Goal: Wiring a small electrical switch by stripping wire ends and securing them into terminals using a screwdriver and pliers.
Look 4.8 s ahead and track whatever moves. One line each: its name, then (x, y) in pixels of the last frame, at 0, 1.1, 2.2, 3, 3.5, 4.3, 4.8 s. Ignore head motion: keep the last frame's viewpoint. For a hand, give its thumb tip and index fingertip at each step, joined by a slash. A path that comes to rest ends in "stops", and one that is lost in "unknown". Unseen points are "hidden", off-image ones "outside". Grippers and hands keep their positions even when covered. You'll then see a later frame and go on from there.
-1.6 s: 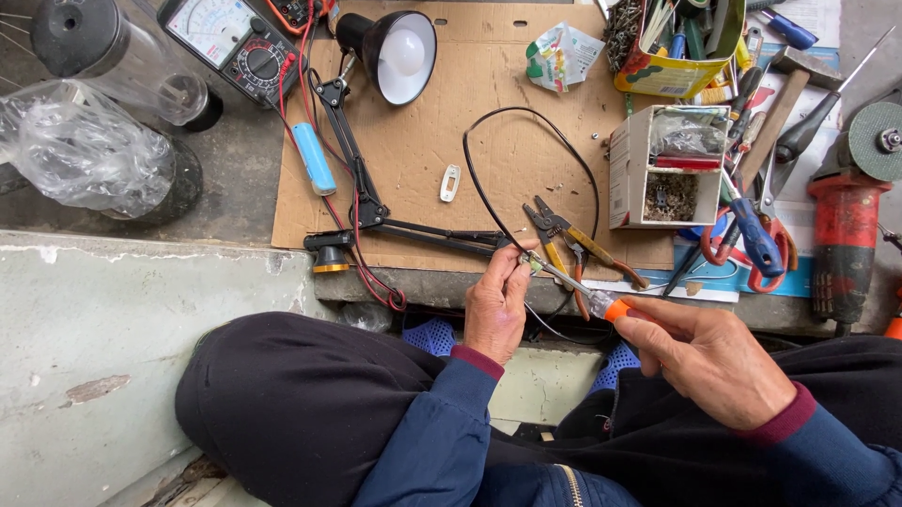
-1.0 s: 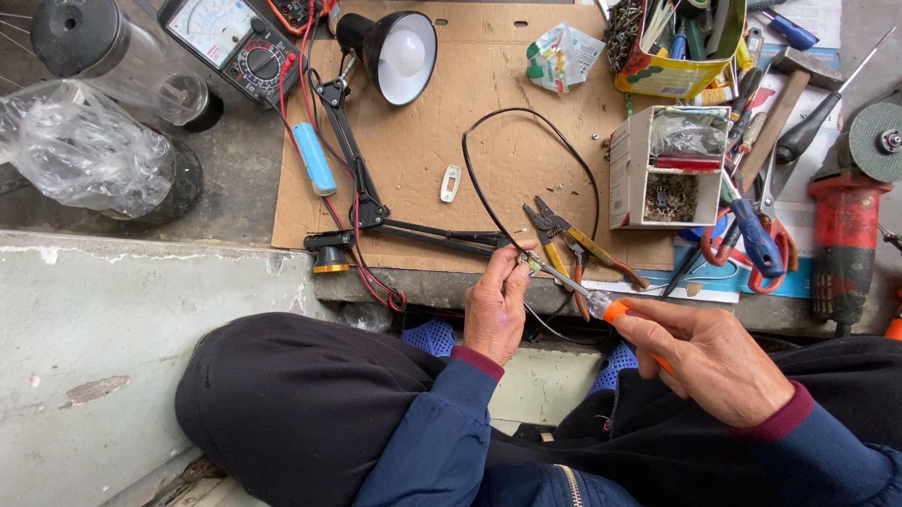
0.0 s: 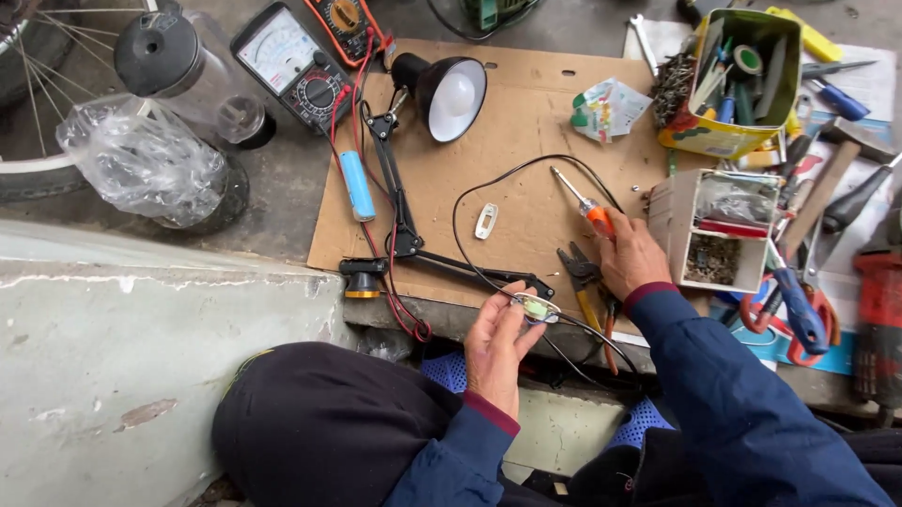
white inline switch on black cord: (536, 307) (583, 338) (583, 343) (596, 350) (596, 347) (605, 343) (603, 334)
left hand: (518, 307)/(522, 284) (557, 318)/(569, 313) (554, 320)/(558, 307) (572, 350)/(582, 292) (565, 345)/(570, 330) (575, 348)/(586, 333) (569, 339)/(570, 315)
right hand: (601, 242)/(607, 212) (577, 363)/(588, 320) (594, 352)/(586, 330) (612, 352)/(594, 343) (613, 350)/(595, 332) (614, 345)/(598, 332) (614, 343)/(596, 319)

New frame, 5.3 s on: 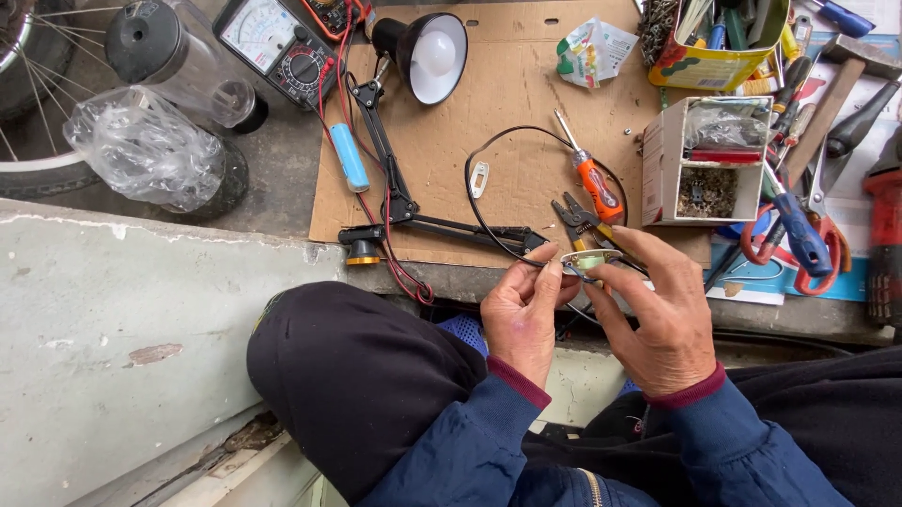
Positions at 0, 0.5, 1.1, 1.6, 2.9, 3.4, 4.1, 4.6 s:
white inline switch on black cord: (591, 262) (590, 266) (591, 271) (590, 274) (585, 269) (585, 277) (587, 285) (580, 284)
left hand: (558, 272)/(556, 250) (562, 268)/(559, 248) (565, 270)/(564, 249) (568, 274)/(566, 251) (552, 283)/(548, 261) (528, 311)/(527, 299) (595, 315)/(598, 267) (586, 310)/(588, 264)
right hand: (590, 293)/(593, 268) (591, 281)/(585, 277) (594, 286)/(582, 282) (588, 286)/(576, 283) (604, 282)/(594, 266) (599, 290)/(589, 274) (630, 278)/(619, 268) (608, 284)/(609, 274)

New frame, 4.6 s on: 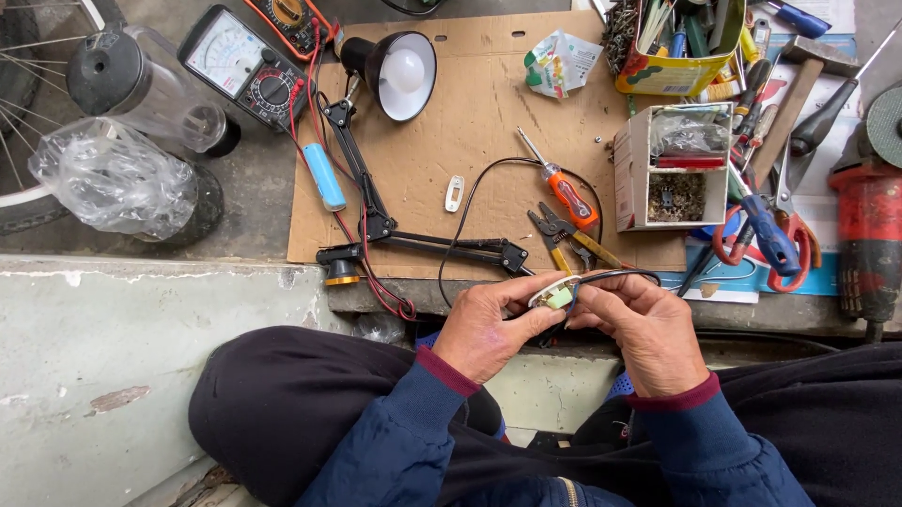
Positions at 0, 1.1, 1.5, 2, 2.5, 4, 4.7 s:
left hand: (561, 321)/(561, 275) (560, 323)/(567, 278) (562, 325)/(568, 284) (558, 314)/(568, 276) (566, 315)/(567, 272) (546, 304)/(555, 274) (547, 304)/(554, 273)
right hand: (582, 294)/(584, 283) (584, 302)/(586, 293) (585, 304)/(589, 289) (589, 295)/(604, 289) (587, 293)/(596, 289) (580, 297)/(579, 284) (562, 300)/(568, 288)

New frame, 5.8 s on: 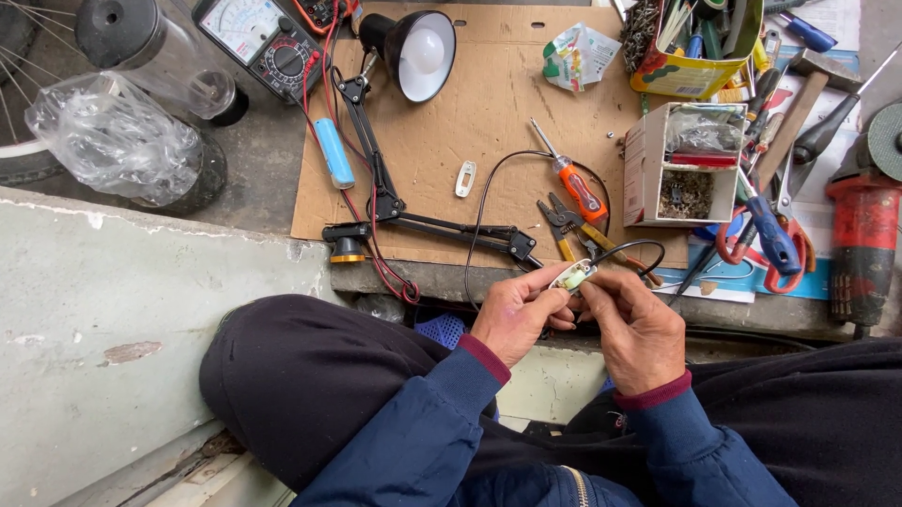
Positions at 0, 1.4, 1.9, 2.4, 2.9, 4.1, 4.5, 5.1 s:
right hand: (585, 286)/(581, 282) (580, 288)/(582, 274) (596, 279)/(590, 265) (598, 259)/(600, 266) (596, 264)/(601, 269) (577, 297)/(587, 283) (579, 292)/(585, 281) (580, 288)/(580, 284)

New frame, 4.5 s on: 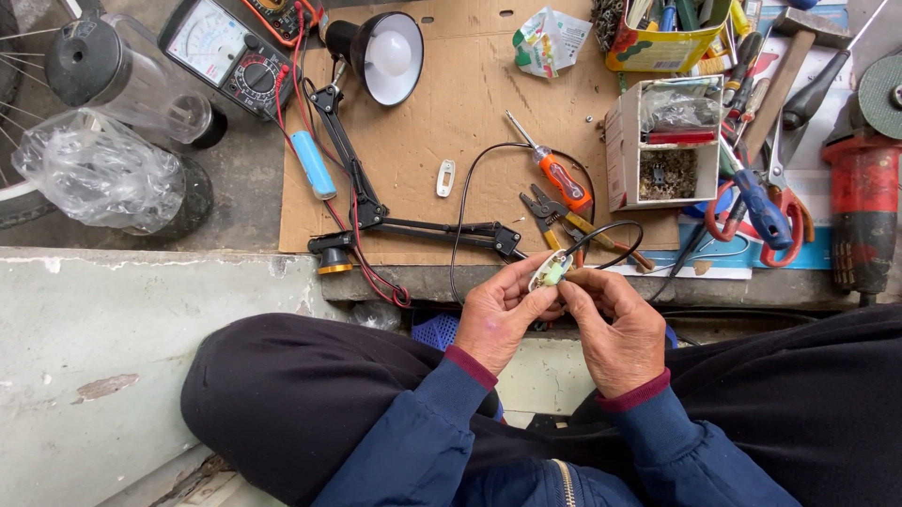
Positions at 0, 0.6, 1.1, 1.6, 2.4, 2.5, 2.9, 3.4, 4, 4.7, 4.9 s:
white inline switch on black cord: (551, 270) (549, 270) (545, 269) (474, 237) (451, 226) (439, 225) (393, 238) (418, 223) (438, 236) (484, 213) (472, 237)
red and black needle-nose pliers: hidden hidden hidden hidden hidden hidden hidden hidden (768, 135) (577, 243) (613, 241)
left hand: (554, 290)/(547, 251) (552, 289)/(544, 255) (546, 287)/(540, 257) (478, 258)/(471, 232) (453, 246)/(451, 228) (439, 248)/(440, 232) (396, 251)/(394, 233) (418, 242)/(419, 231) (440, 250)/(440, 231) (477, 238)/(484, 216) (465, 260)/(473, 238)
right hand: (562, 285)/(569, 273) (563, 280)/(563, 276) (560, 278)/(561, 276) (624, 288)/(631, 263) (859, 177)/(853, 172) (836, 148)/(829, 144) (877, 14)/(862, 48) (750, 140)/(752, 133) (771, 165)/(793, 153) (577, 249)/(558, 261) (654, 256)/(597, 243)

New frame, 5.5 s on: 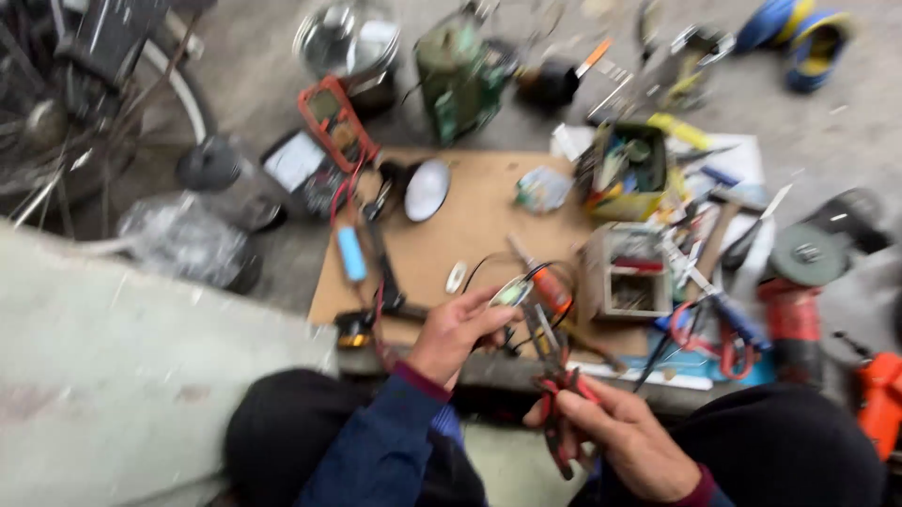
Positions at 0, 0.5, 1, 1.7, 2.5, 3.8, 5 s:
white inline switch on black cord: (512, 293) (514, 308) (514, 309) (516, 313) (520, 312) (522, 315) (526, 323)
red and black needle-nose pliers: (558, 380) (550, 392) (554, 391) (559, 391) (560, 390) (561, 388) (576, 396)
left hand: (501, 317)/(512, 292) (502, 335)/(513, 298) (505, 338)/(515, 300) (504, 340)/(514, 308) (507, 339)/(517, 307) (510, 341)/(520, 308) (514, 347)/(529, 317)
right hand: (570, 400)/(539, 394) (563, 405)/(528, 405) (569, 405)/(545, 420) (570, 407)/(552, 427) (560, 404)/(555, 436) (577, 400)/(560, 431) (593, 405)/(569, 427)

